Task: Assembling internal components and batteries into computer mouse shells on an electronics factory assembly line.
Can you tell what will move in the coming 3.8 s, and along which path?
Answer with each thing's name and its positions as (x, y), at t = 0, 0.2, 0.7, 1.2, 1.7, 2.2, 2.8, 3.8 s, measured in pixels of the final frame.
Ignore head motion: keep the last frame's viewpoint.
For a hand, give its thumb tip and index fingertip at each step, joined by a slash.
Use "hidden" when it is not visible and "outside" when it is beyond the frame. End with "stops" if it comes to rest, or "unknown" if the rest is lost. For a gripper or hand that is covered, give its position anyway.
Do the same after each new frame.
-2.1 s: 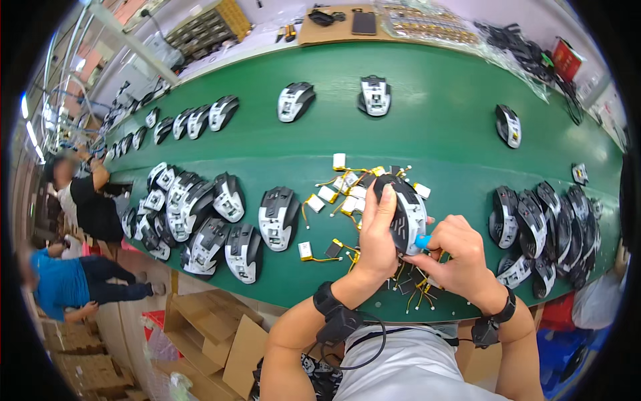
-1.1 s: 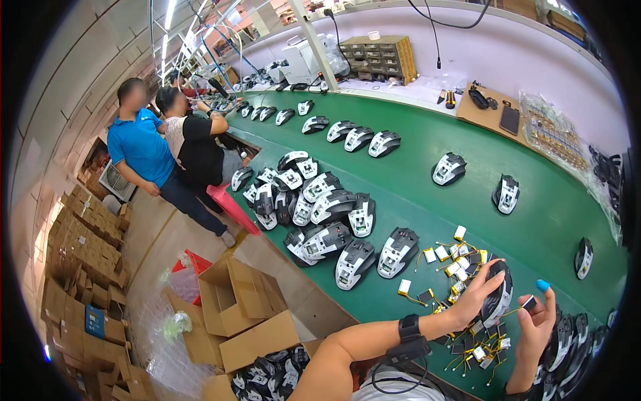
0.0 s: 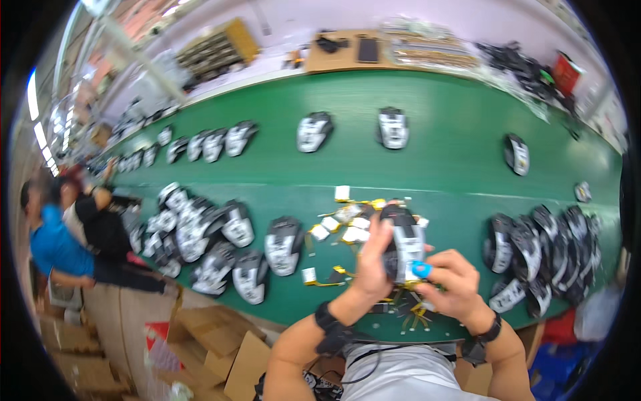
black and silver mouse shell: (403, 242) (406, 240) (401, 237) (407, 240) (405, 240) (421, 238) (401, 227) (413, 232)
small battery with yellow wires: (412, 276) (415, 269) (414, 270) (415, 275) (415, 271) hidden hidden (454, 254)
left hand: (384, 221)/(398, 205) (388, 218)/(407, 202) (382, 220)/(396, 194) (391, 226)/(404, 198) (392, 228)/(399, 198) (411, 222)/(419, 206) (389, 221)/(376, 191) (404, 216)/(401, 194)
right hand: (414, 287)/(420, 270) (420, 281)/(426, 269) (417, 287)/(427, 273) (416, 284)/(428, 273) (421, 281)/(428, 273) (438, 275)/(445, 271) (423, 278)/(424, 259) (444, 260)/(450, 259)

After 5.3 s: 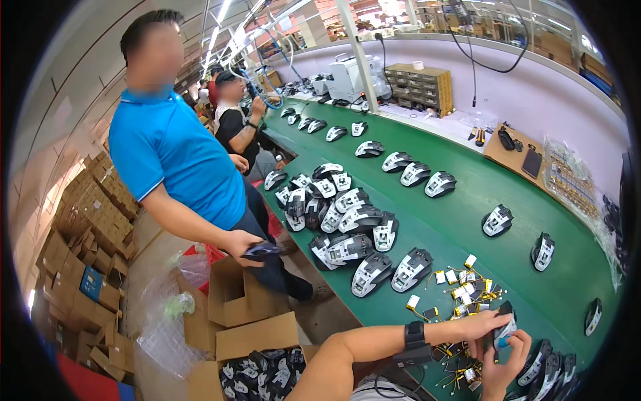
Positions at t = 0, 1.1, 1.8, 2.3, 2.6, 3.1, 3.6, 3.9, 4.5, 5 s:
black and silver mouse shell: (504, 328) (504, 324) (503, 324) (504, 322) (503, 324) (507, 322) (516, 313) (516, 292) (506, 308) (504, 304)
left hand: (506, 315)/(501, 326) (323, 317)/(319, 317) (319, 308)/(311, 301) (331, 347)/(328, 340) outside outside (517, 311)/(508, 332) (518, 294)/(514, 307) (511, 301)/(508, 288) (512, 307)/(514, 318)
right hand: (496, 350)/(507, 345) (496, 350)/(507, 344) (496, 351)/(507, 345) (495, 349)/(507, 344) (495, 350)/(507, 345) (500, 349)/(513, 345) (524, 330)/(533, 325) (508, 330)/(516, 327) (511, 338)/(527, 314) (489, 346)/(512, 311)

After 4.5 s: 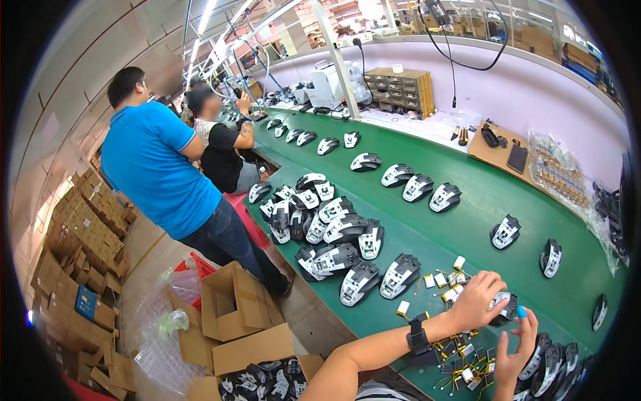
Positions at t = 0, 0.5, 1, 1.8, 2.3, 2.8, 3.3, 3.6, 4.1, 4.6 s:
black and silver mouse shell: (551, 258) (551, 258) (551, 258) (551, 258) (551, 258) (551, 258) (551, 258) (571, 263) (535, 244) (430, 227)
left hand: (505, 300)/(501, 288) (506, 307)/(509, 318) (509, 328)/(507, 333) (507, 327)/(508, 326) (494, 320)/(498, 313) (509, 317)/(515, 311) (510, 309)/(514, 304) (493, 293)/(497, 291) (473, 245)/(481, 241) (413, 211)/(437, 206)
right hand: (508, 337)/(523, 312) (486, 346)/(506, 310) (489, 345)/(509, 311) (487, 348)/(508, 317) (484, 341)/(504, 314) (489, 339)/(521, 306) (533, 318)/(545, 298) (554, 269)/(569, 255) (522, 261)/(546, 232) (453, 283)/(450, 273)

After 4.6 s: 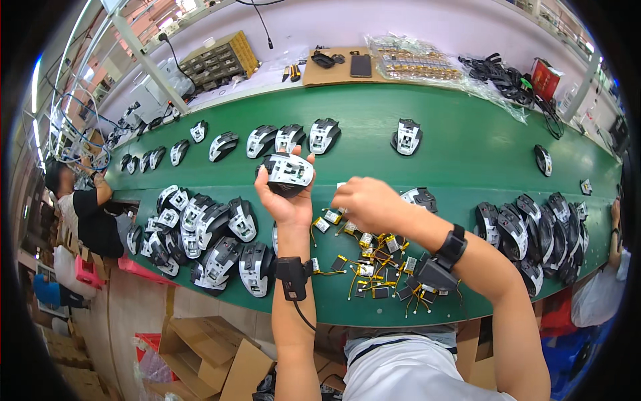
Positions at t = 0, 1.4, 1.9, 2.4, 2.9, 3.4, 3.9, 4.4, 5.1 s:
black and silver mouse shell: (287, 172) (404, 198) (411, 210) (416, 214) (414, 214) (387, 211) (388, 218) (384, 222) (354, 203)
small battery with yellow wires: hidden (438, 202) (439, 216) (444, 218) (444, 205) (450, 228) (440, 243) hidden hidden
left hand: (261, 168)/(285, 148) (402, 202)/(406, 171) (415, 216)/(416, 183) (418, 222)/(421, 190) (417, 217)/(423, 185) (371, 182)/(397, 175) (381, 187)/(401, 187) (378, 191)/(394, 187) (345, 177)/(372, 184)
right hand: (349, 211)/(339, 204) (431, 207)/(437, 177) (441, 211)/(445, 184) (442, 204)/(449, 178) (448, 207)/(452, 186) (429, 230)/(438, 205) (418, 242)/(423, 219) (412, 242)/(415, 222) (394, 226)/(396, 211)

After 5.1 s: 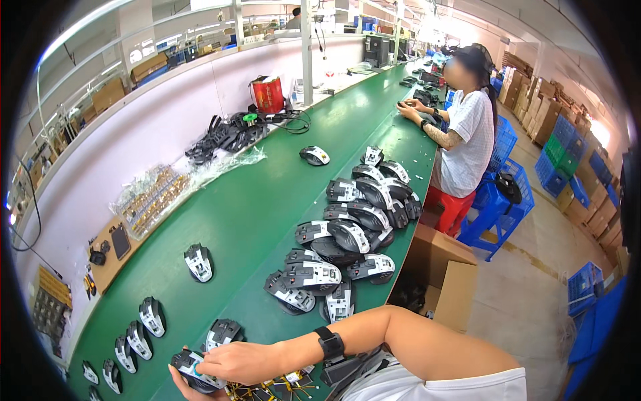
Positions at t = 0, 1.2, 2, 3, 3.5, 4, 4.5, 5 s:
black and silver mouse shell: (197, 370) (217, 367) (217, 358) (214, 351) (218, 355) (202, 356) (216, 360) (216, 367)
small battery with yellow wires: hidden hidden hidden hidden hidden hidden (234, 314) (227, 365)
left hand: (169, 367)/(188, 354) (188, 361)/(206, 345) (191, 355)/(204, 346) (190, 351)/(200, 341) (198, 348)/(204, 337) (186, 362)/(175, 341) (205, 365)/(188, 338) (185, 371)/(197, 345)
right hand: (219, 377)/(208, 369) (242, 376)/(226, 373) (248, 372)/(235, 367) (254, 348)/(242, 344) (258, 361)/(254, 354) (245, 350)/(230, 329) (239, 323)/(240, 318) (242, 375)/(225, 356)

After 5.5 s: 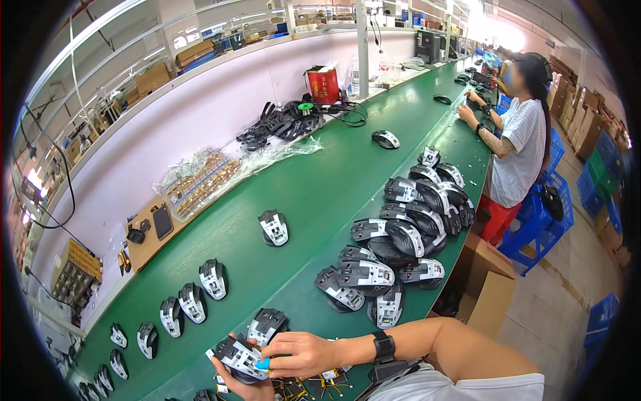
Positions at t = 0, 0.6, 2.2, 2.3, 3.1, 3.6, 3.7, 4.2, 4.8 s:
black and silver mouse shell: (240, 360) (248, 358) (258, 348) (257, 348) (255, 349) (254, 352) (255, 349) (261, 344) hidden
small battery with yellow wires: (258, 363) (272, 367) hidden hidden hidden hidden hidden hidden hidden
left hand: (211, 358)/(226, 336) (213, 361)/(231, 333) (232, 342)/(245, 332) (232, 343)/(244, 332) (225, 352)/(242, 334) (225, 352)/(243, 332) (224, 351)/(243, 330) (246, 362)/(233, 331) (263, 348)/(251, 335)
right hand: (274, 373)/(268, 364) (284, 378)/(283, 366) (295, 352)/(289, 349) (295, 351)/(289, 348) (298, 363)/(278, 356) (299, 360)/(285, 357) (300, 360)/(285, 358) (275, 363)/(247, 322) (322, 186)/(323, 167)

